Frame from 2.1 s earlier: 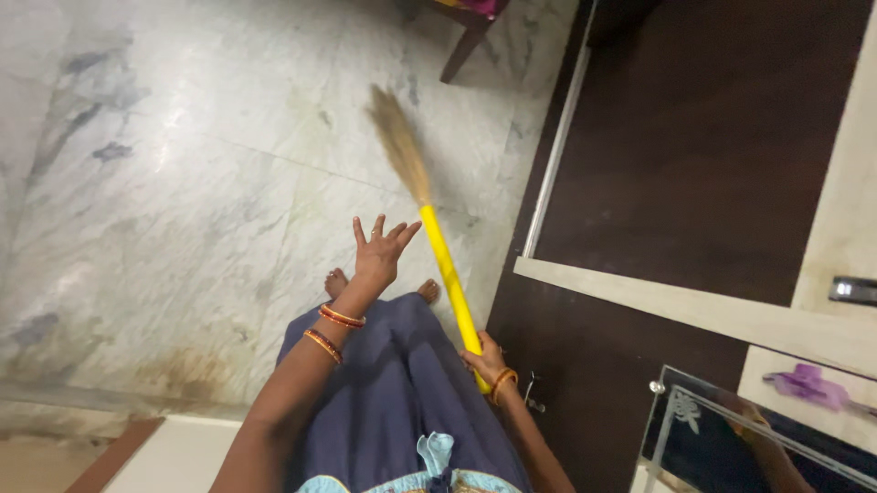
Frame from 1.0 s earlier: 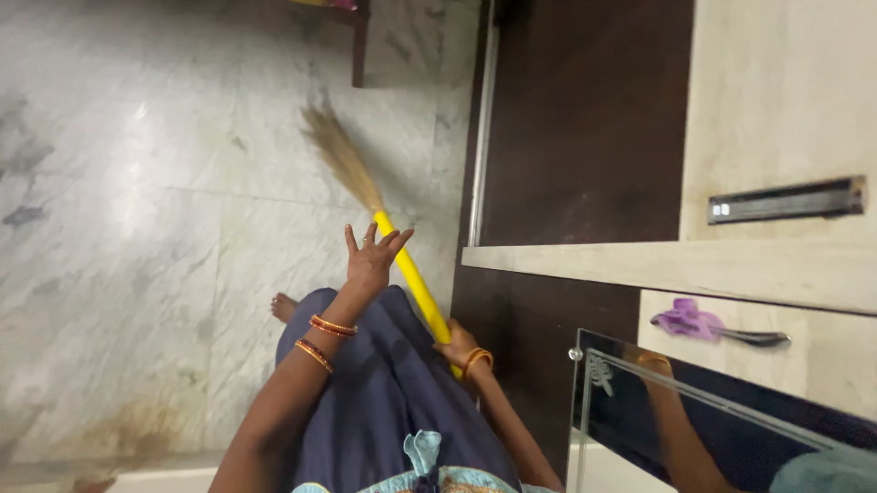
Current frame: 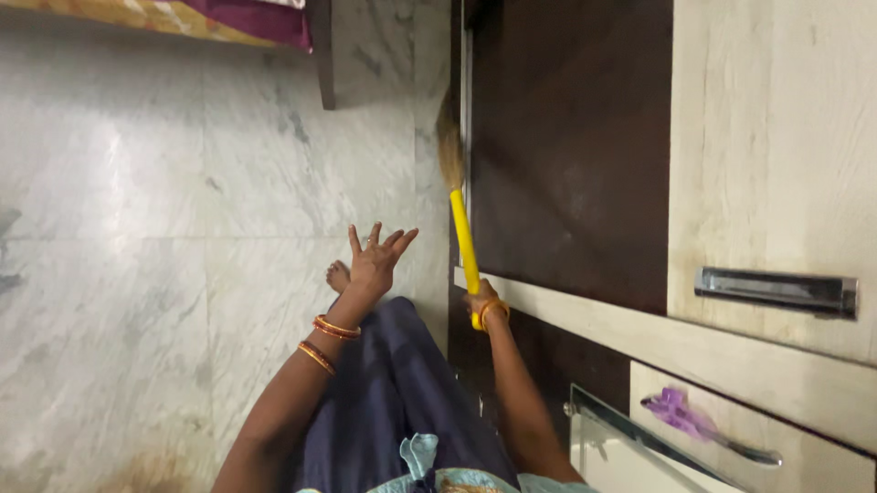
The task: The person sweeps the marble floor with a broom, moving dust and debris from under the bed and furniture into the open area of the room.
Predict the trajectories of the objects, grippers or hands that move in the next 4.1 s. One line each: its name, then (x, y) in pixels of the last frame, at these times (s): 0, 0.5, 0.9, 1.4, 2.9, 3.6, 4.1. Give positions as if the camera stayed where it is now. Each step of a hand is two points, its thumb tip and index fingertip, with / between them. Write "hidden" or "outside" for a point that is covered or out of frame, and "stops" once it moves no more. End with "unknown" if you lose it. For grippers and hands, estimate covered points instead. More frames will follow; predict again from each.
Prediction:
grass broom with yellow handle: (458, 208) (431, 171) (427, 166) (447, 99) (414, 10) outside outside
left hand: (378, 263)/(414, 228) (364, 222)/(397, 184) (381, 199)/(404, 164) (408, 136)/(429, 83) outside outside outside
right hand: (463, 299)/(471, 289) (470, 283)/(481, 269) (436, 240)/(440, 235) (472, 206)/(485, 191) (451, 95)/(460, 79) (441, 54)/(449, 45) (466, 7)/(478, 2)

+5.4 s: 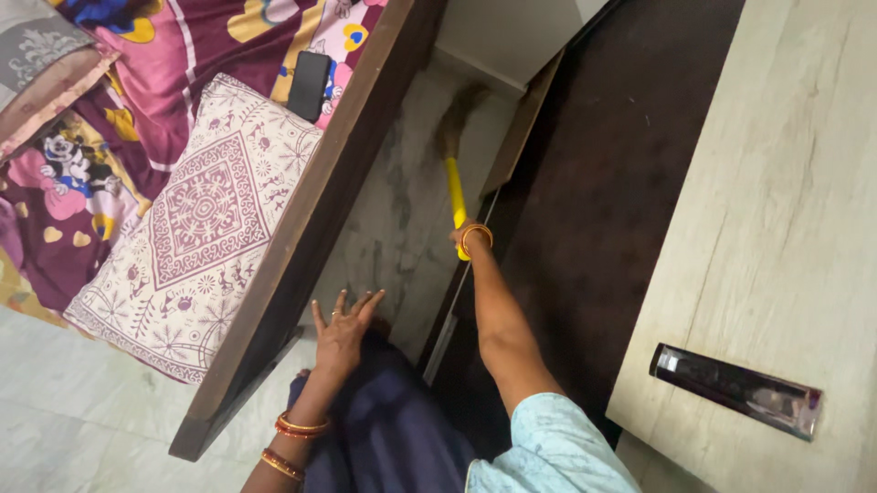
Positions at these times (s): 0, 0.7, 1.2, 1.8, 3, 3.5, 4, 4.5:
grass broom with yellow handle: (454, 173) (402, 268) (372, 344) (375, 360) (294, 480) outside outside outside
left hand: (346, 331)/(379, 288) (366, 343)/(408, 309) (365, 415)/(407, 390) (343, 442)/(389, 422) outside outside outside outside
right hand: (449, 238)/(456, 232) (442, 325)/(444, 331) (409, 473)/(415, 456) (386, 452)/(396, 434) outside outside outside outside

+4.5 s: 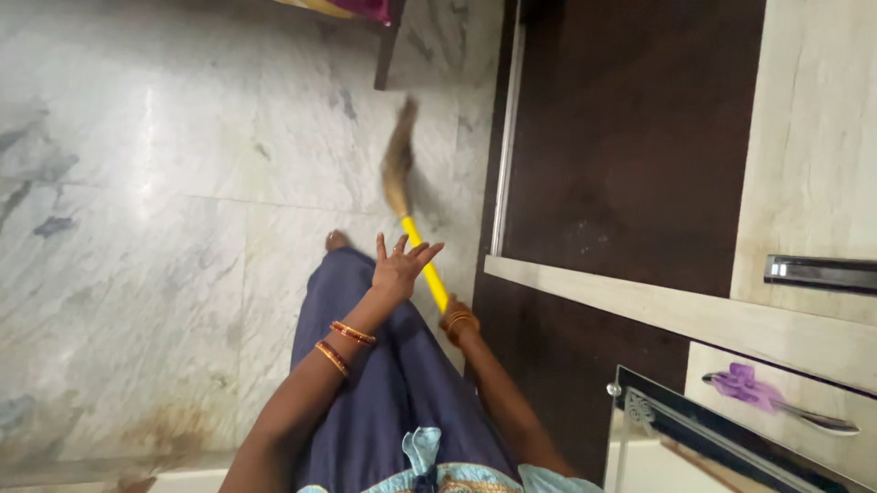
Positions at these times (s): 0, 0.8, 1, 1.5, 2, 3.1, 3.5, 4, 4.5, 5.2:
grass broom with yellow handle: (410, 227) (343, 255) (286, 251) (300, 220) (270, 247) (281, 151) (156, 179) (181, 157) (102, 221) (191, 92)
left hand: (403, 271)/(440, 242) (273, 279)/(298, 234) (267, 272)/(286, 230) (248, 279)/(273, 234) (242, 271)/(259, 230) (163, 233)/(157, 189) (128, 221)/(118, 169) (106, 219)/(75, 181) (46, 290)/(28, 233) (6, 232)/outside
right hand: (445, 315)/(450, 301) (380, 336)/(387, 321) (333, 327)/(343, 293) (356, 329)/(363, 311) (322, 333)/(331, 307) (304, 227)/(318, 219) (238, 242)/(243, 219) (274, 245)/(281, 224) (191, 288)/(201, 270) (222, 204)/(236, 196)

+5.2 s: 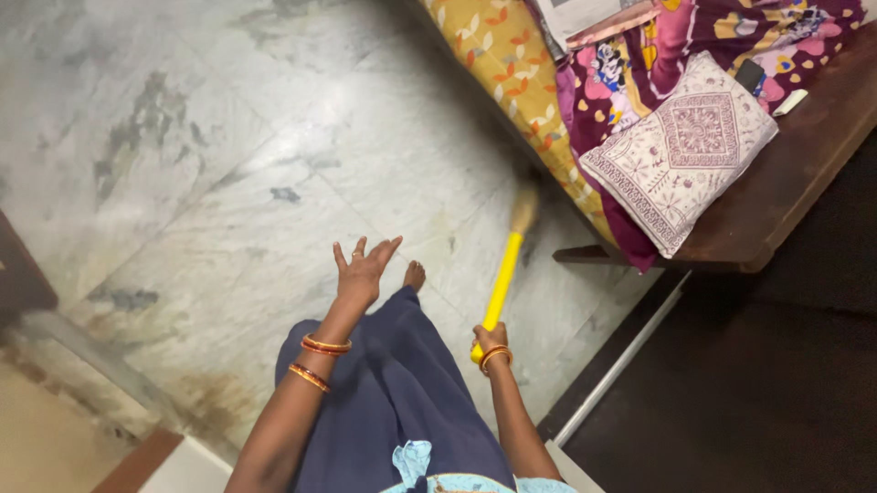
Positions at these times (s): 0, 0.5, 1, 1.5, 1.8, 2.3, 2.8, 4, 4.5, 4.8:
grass broom with yellow handle: (513, 248) (496, 209) (387, 171) (406, 223) (384, 191) (530, 203) (455, 130) (407, 185) (327, 132) (411, 100)
left hand: (366, 271)/(397, 236) (401, 239)/(429, 201) (430, 237)/(437, 201) (405, 241)/(427, 202) (424, 232)/(442, 194) (433, 217)/(462, 178) (375, 191)/(396, 146) (385, 196)/(397, 148) (368, 178)/(379, 132) (355, 159)/(369, 108)
right hand: (474, 326)/(482, 324) (479, 272)/(490, 265) (428, 254)/(442, 241) (459, 298)/(462, 288) (441, 276)/(445, 264) (504, 268)/(507, 269) (459, 198)/(466, 192) (476, 247)/(481, 235) (405, 204)/(407, 193) (446, 198)/(452, 189)

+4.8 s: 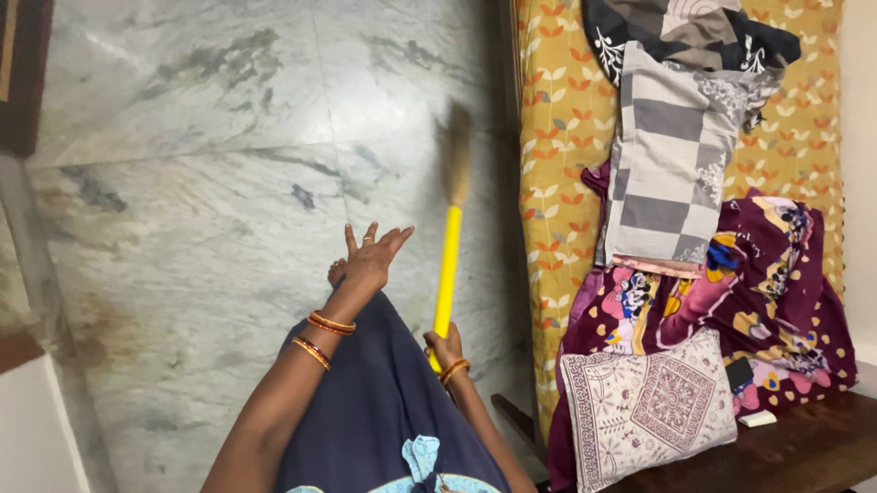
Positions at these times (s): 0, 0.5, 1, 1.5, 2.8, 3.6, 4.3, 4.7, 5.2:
grass broom with yellow handle: (452, 230) (476, 198) (412, 128) (486, 123) (488, 11) outside (352, 96) (419, 145) (370, 27)
left hand: (367, 262)/(410, 227) (373, 233)/(409, 198) (419, 175)/(441, 137) (444, 163)/(470, 105) (380, 67)/(399, 19) (425, 1)/outside (402, 101)/(376, 56) (432, 127)/(407, 85) (440, 141)/(413, 102)
right hand: (425, 332)/(435, 326) (451, 260)/(455, 261) (444, 218)/(454, 205) (465, 210)/(467, 214) (462, 73)/(462, 80) (433, 53)/(441, 56) (489, 71)/(479, 57) (500, 65)/(493, 61) (471, 23)/(467, 8)

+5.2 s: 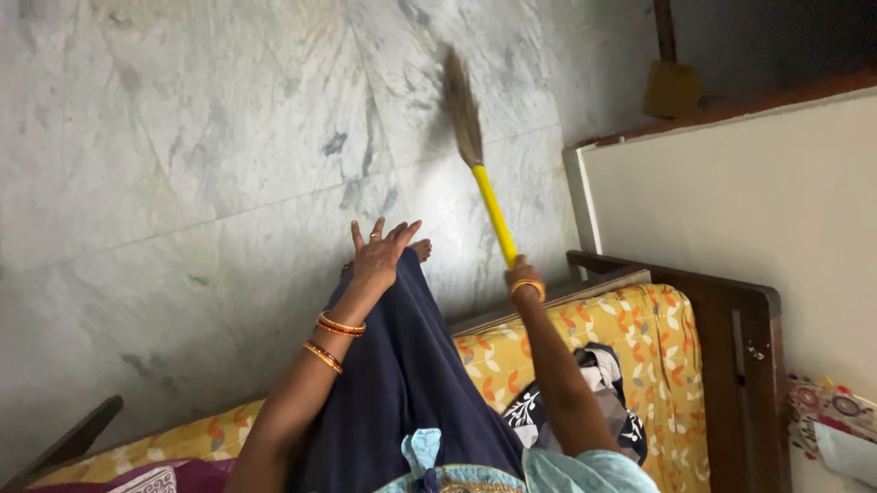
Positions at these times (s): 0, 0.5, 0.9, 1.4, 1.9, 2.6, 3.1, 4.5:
grass broom with yellow handle: (482, 178) (275, 265) (316, 217) (320, 118) (99, 297) (200, 89) outside outside
left hand: (387, 256)/(417, 221) (352, 255)/(376, 216) (297, 272)/(305, 230) (216, 217)/(201, 179) (145, 217)/(107, 166) (67, 192)/(40, 131) outside outside
right hand: (507, 268)/(518, 262) (380, 280)/(388, 268) (400, 263)/(418, 257) (371, 207)/(393, 212) (205, 252)/(213, 242) (259, 151)/(294, 159) (122, 201)/(150, 184) (9, 106)/(30, 86)

